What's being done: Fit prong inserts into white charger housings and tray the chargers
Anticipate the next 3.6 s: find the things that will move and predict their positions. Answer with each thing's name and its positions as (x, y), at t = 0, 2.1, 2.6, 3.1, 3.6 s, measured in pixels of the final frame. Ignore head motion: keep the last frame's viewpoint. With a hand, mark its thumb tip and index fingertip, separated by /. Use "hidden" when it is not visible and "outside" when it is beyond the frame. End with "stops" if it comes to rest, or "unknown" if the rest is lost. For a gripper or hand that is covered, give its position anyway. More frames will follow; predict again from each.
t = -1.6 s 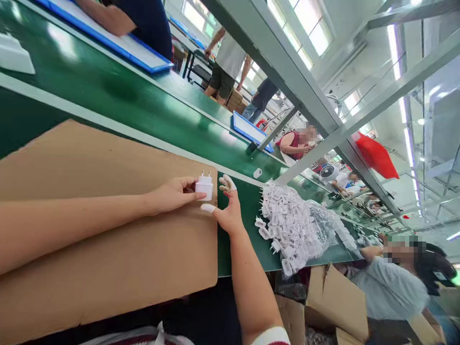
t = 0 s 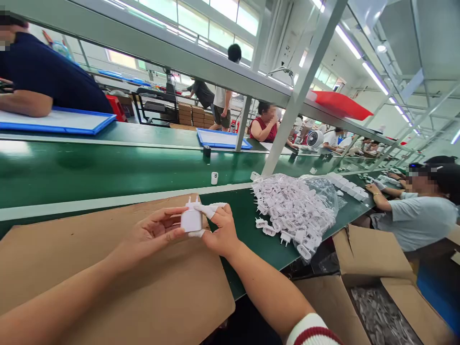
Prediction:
white charger: (191, 219) (102, 185) stops
white charger housing: (214, 178) (170, 177) (182, 227) (176, 229) (174, 231)
white prong insert: hidden (210, 205) (214, 210) (191, 222) (190, 223)
left hand: (187, 226)/(188, 211) (177, 174)/(174, 179) (195, 233)/(193, 223) (194, 231)/(190, 235) (193, 232)/(188, 236)
right hand: (190, 231)/(188, 208) (207, 204)/(211, 199) (210, 212)/(208, 207) (192, 223)/(185, 219) (189, 224)/(186, 222)

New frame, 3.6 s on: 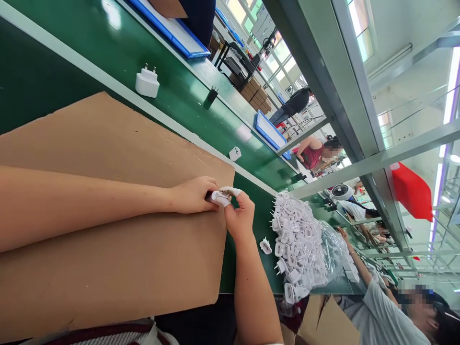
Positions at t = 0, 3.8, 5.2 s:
white charger housing: (217, 197) (173, 93) (173, 93)
white prong insert: (265, 246) (254, 192) (228, 193)
right hand: (223, 197)/(221, 193) (254, 187)/(251, 190) (229, 197)/(226, 190)

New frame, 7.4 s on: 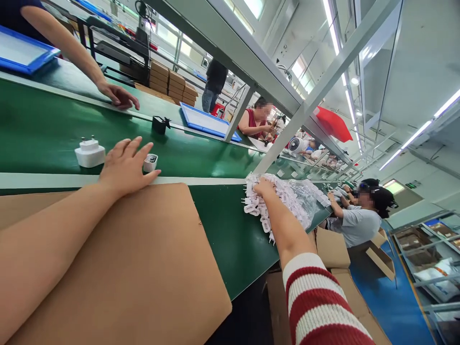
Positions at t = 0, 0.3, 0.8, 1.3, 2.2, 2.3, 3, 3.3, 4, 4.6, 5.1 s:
white charger housing: (150, 163) (149, 160) (146, 155) (174, 156) (172, 228) (168, 229) (168, 235) (166, 235) (170, 247) (180, 242) (177, 235)
white prong insert: hidden hidden hidden (216, 180) (190, 226) (190, 225) (178, 226) (176, 225) hidden hidden hidden
handful of white prong inserts: (254, 198) (252, 203) (241, 214) stops
left hand: (159, 165)/(148, 143) (155, 165)/(148, 150) (149, 157)/(150, 143) (177, 158)/(176, 140) (178, 234)/(175, 208) (181, 237)/(173, 216) (181, 238)/(172, 241) (181, 237)/(172, 241) (180, 233)/(178, 232) (181, 256)/(182, 217) (175, 229)/(173, 215)
right hand: (256, 188)/(260, 181) (255, 193)/(256, 185) (244, 192)/(241, 190) (214, 183)/(213, 173) (184, 231)/(185, 225) (188, 228)/(186, 224) (182, 230)/(170, 228) (183, 231)/(172, 229) (174, 245)/(164, 222) (181, 246)/(182, 216) (181, 234)/(181, 216)

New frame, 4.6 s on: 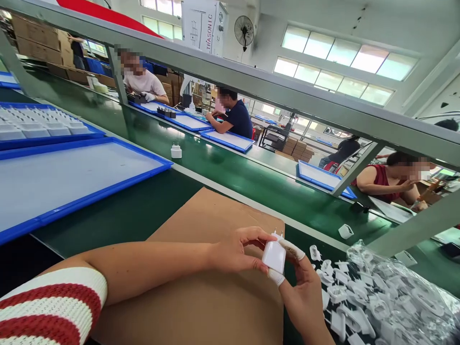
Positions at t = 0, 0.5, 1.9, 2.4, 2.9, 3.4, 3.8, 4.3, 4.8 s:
white charger housing: (274, 256) (273, 253) (267, 191) stops
white charger housing: (346, 231) (346, 231) (346, 231) (346, 231) (317, 242) (290, 252) (272, 239) (260, 239) (265, 246)
white prong insert: hidden hidden (297, 245) (279, 254) (289, 247) (290, 246) (281, 246) (275, 249) (276, 249)
left hand: (267, 275)/(278, 242) (271, 249)/(271, 239) (276, 198)/(275, 186) unknown
right hand: (269, 268)/(277, 243) (271, 260)/(275, 244) (298, 258)/(294, 241) (279, 266)/(280, 260) (290, 256)/(288, 245) (291, 247)/(291, 244) (285, 250)/(280, 239) (284, 263)/(273, 250) (281, 262)/(275, 258)

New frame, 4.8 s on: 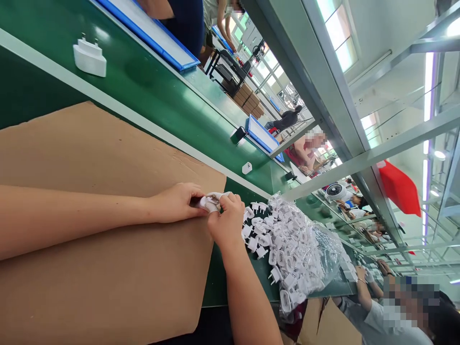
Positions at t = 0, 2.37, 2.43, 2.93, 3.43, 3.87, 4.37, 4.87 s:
white charger housing: (207, 203) hidden hidden hidden (160, 103) stops
white charger housing: (247, 168) hidden hidden hidden (204, 201) (206, 205) (205, 201) (202, 208)
white prong insert: hidden hidden hidden hidden (243, 194) (224, 198) (224, 202) (223, 202)

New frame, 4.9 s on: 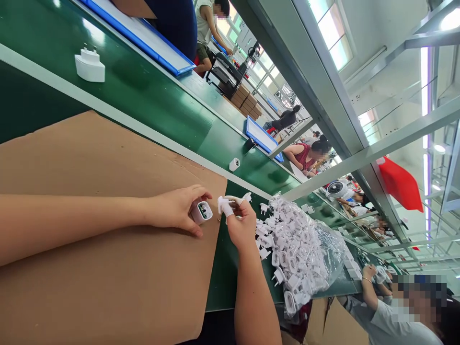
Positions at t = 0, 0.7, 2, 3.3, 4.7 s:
white charger housing: (203, 212) (203, 213) hidden (130, 103) (130, 103)
white charger housing: (234, 164) (234, 164) (234, 164) (199, 211) (211, 203)
white prong insert: (224, 205) (212, 209) hidden hidden hidden
white prong insert: hidden hidden (244, 193) (206, 209) hidden
left hand: (203, 231)/(209, 207) (207, 222)/(200, 217) (207, 141)/(191, 125) (207, 219)/(200, 216) (220, 215)/(214, 211)
right hand: (222, 203)/(222, 199) (218, 219)/(206, 208) (242, 207)/(243, 189) (217, 215)/(205, 202) (210, 217)/(221, 187)

